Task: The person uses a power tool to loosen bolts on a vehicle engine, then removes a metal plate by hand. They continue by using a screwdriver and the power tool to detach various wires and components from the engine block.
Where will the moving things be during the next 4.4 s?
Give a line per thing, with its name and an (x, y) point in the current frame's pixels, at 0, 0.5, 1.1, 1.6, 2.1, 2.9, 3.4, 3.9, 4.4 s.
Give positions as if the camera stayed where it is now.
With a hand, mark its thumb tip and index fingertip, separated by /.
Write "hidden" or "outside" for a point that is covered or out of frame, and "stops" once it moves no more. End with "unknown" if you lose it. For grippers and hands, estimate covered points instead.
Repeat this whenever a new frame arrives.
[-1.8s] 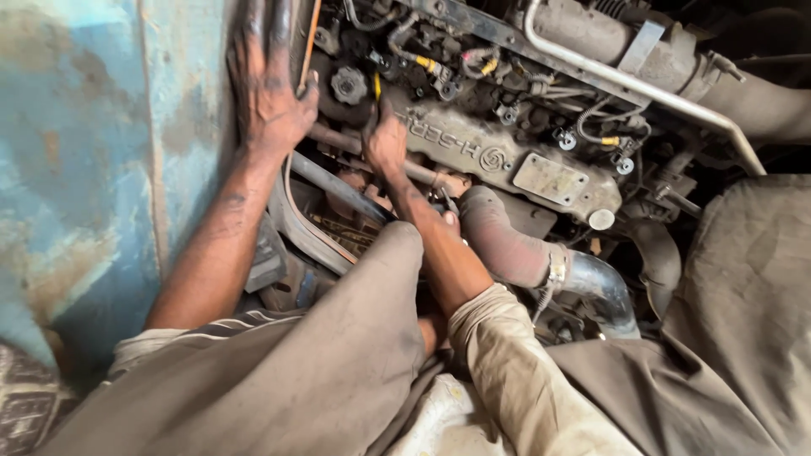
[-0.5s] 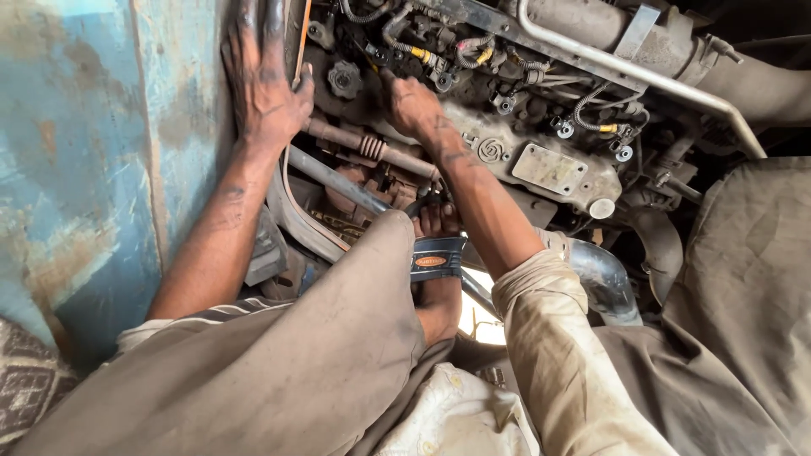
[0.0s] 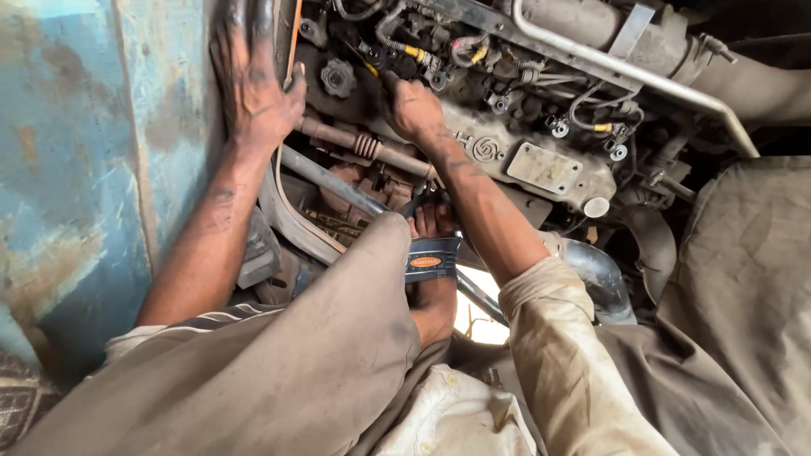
right hand: (382, 91)/(383, 73) (385, 81)/(393, 81) (380, 88)/(387, 89) (383, 80)/(387, 87) (384, 81)/(391, 77) (384, 81)/(393, 85) (390, 86)/(393, 85) (384, 72)/(387, 90) (378, 71)/(377, 81)

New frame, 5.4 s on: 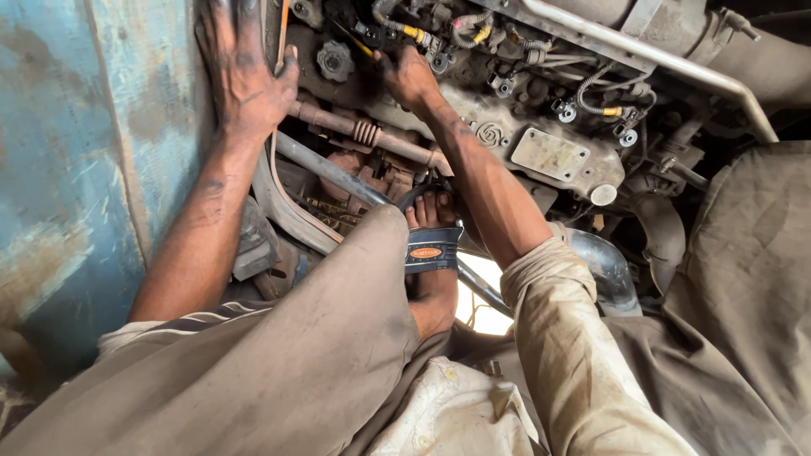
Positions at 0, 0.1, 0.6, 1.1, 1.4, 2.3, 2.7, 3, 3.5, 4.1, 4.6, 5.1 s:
yellow screwdriver: (366, 51) (370, 49) (375, 50) (384, 54) (370, 52) (371, 46) (375, 47) (374, 48) (374, 46) (374, 48) (371, 40) (358, 38)
right hand: (379, 55)/(391, 66) (382, 59)/(394, 66) (389, 74)/(393, 73) (394, 63)/(392, 73) (381, 58)/(384, 62) (381, 56)/(382, 63) (385, 57)/(397, 67) (383, 58)/(390, 57) (383, 53)/(391, 57) (377, 60)/(391, 69) (373, 52)/(387, 62) (382, 58)/(379, 51)

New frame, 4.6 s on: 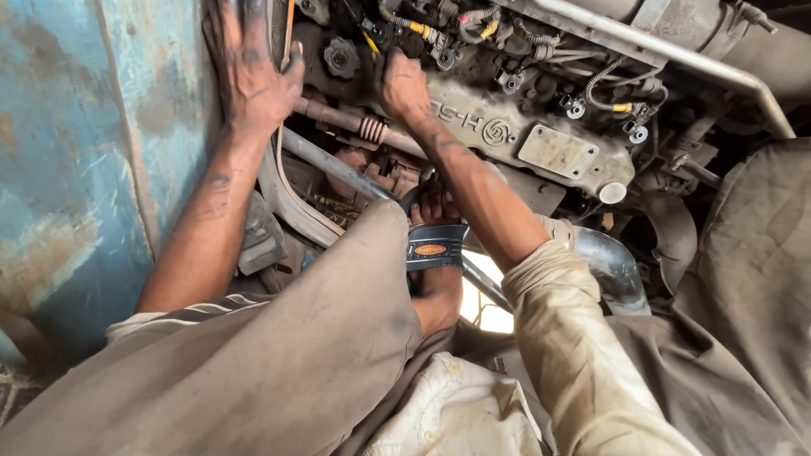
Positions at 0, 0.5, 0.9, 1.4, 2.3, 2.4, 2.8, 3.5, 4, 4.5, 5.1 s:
yellow screwdriver: (374, 47) (361, 45) (380, 67) (357, 55) (365, 44) (367, 50) (378, 60) (368, 52) (368, 54) (370, 51) (361, 49)
right hand: (376, 59)/(390, 68) (385, 65)/(382, 58) (387, 78)/(397, 72) (360, 68)/(365, 50) (378, 57)/(375, 61) (385, 61)/(379, 65) (396, 76)/(400, 63) (381, 66)/(378, 70) (376, 63)/(379, 66) (394, 68)/(398, 75) (378, 67)/(377, 61)

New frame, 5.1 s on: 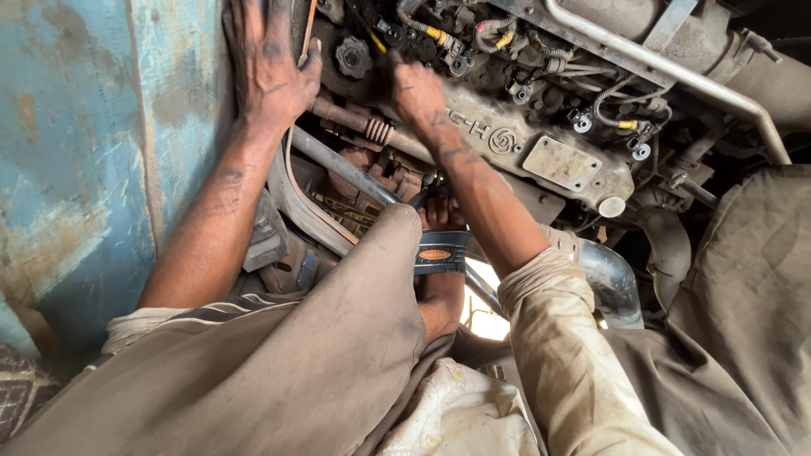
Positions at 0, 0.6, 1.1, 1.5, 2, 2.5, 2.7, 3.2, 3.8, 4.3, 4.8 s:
yellow screwdriver: (380, 46) (384, 61) (366, 48) (426, 98) hidden hidden hidden hidden hidden hidden hidden
grey and orange cordless impact wrench: hidden hidden hidden hidden outside outside outside outside (488, 138) (387, 56) (391, 19)
left hand: (311, 50)/outside (312, 52)/outside (310, 53)/outside (311, 56)/outside (314, 49)/outside (406, 80)/(405, 17) (453, 143)/(470, 85) (432, 175)/(442, 110) (399, 130)/(360, 79) (351, 80)/(315, 36) (346, 60)/(305, 17)
right hand: (396, 66)/(395, 59) (397, 68)/(403, 76) (387, 70)/(387, 75) (440, 124)/(451, 113) unknown

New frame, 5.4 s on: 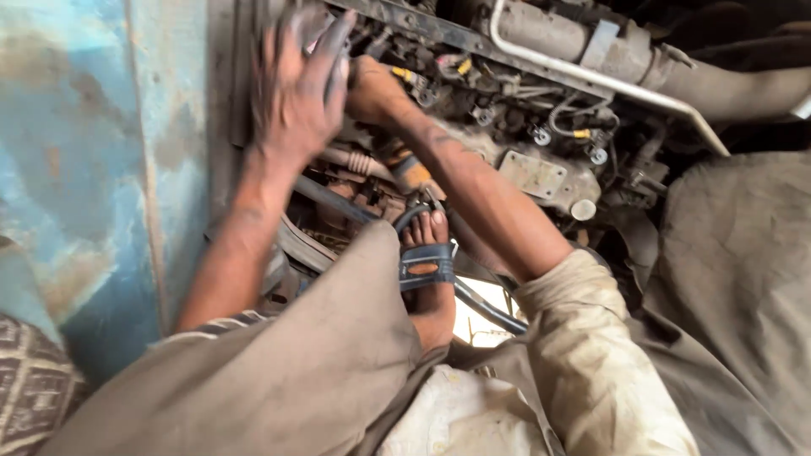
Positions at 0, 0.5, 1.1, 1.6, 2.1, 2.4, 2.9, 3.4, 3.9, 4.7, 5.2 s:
grey and orange cordless impact wrench: (365, 101) (396, 61) (366, 75) (391, 68) (367, 40) (367, 47) (374, 41) (384, 45) (384, 40) (387, 49) (388, 51)
left hand: (339, 75)/(340, 40) (359, 47)/(354, 10) (355, 48)/(363, 10) (362, 58)/(364, 18) unknown
right hand: (336, 100)/(348, 85) (376, 82)/(381, 64) (364, 80)/(373, 71) (371, 84)/(380, 72) (366, 65)/(370, 54) (357, 61)/(363, 41) (364, 68)/(374, 53) (374, 62)/(384, 45) (379, 63)/(386, 53) (377, 62)/(383, 47) (384, 70)/(386, 51)

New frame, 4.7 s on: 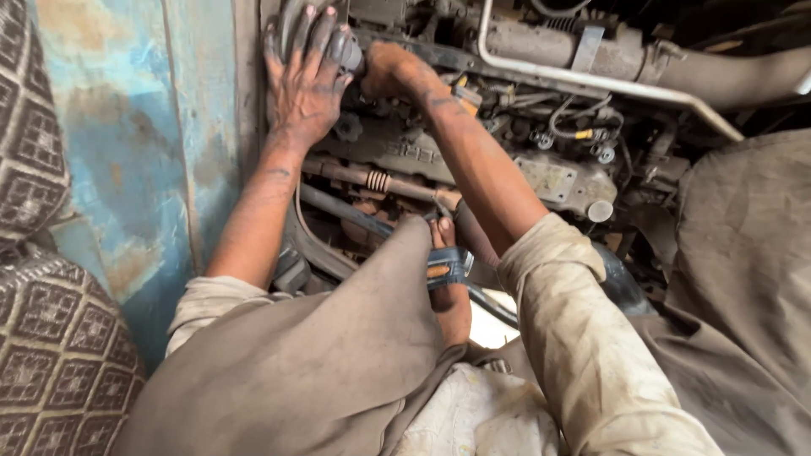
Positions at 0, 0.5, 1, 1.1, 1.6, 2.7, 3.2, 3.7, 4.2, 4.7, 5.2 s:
grey and orange cordless impact wrench: (370, 70) (372, 71) (405, 94) (410, 100) (434, 115) hidden hidden hidden hidden hidden hidden
left hand: (346, 74)/(344, 30) (347, 80)/(346, 31) (343, 80)/(324, 19) (342, 79)/(324, 17) (331, 68)/(325, 18) (337, 98)/(318, 29) (286, 80)/(264, 20) (294, 72)/(280, 33) (333, 100)/(327, 90) (327, 83)/(314, 55) (325, 86)/(312, 51)
right hand: (368, 83)/(374, 69) (376, 90)/(377, 72) (404, 113)/(400, 92) (411, 118)/(399, 83) (414, 131)/(408, 98) unknown

